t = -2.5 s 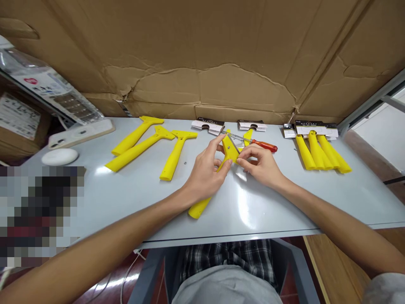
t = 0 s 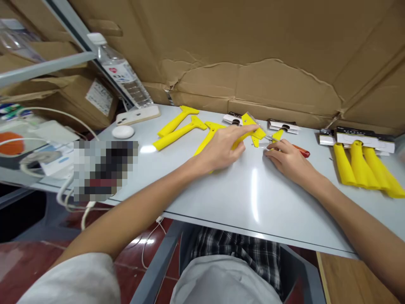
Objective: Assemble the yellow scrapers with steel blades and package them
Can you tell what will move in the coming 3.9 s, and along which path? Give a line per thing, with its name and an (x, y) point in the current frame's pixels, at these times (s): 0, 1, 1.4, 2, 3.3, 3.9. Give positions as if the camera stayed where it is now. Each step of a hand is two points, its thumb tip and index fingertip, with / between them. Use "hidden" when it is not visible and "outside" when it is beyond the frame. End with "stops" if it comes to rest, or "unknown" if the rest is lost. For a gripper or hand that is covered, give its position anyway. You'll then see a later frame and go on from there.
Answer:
yellow scraper handle: (235, 144) (242, 172) (243, 176) (244, 177) (245, 181) (245, 181)
steel scraper blade: (255, 122) (272, 149) (274, 152) (272, 151) (276, 155) (276, 156)
left hand: (240, 142)/(259, 128) (268, 157)/(266, 155) (268, 167)/(264, 163) (271, 171)/(265, 161) (271, 176)/(265, 166) (274, 178)/(268, 168)
right hand: (272, 156)/(264, 156) (277, 152)/(276, 146) (273, 154)/(273, 151) (273, 155)/(272, 152) (272, 162)/(278, 164) (271, 162)/(275, 161)

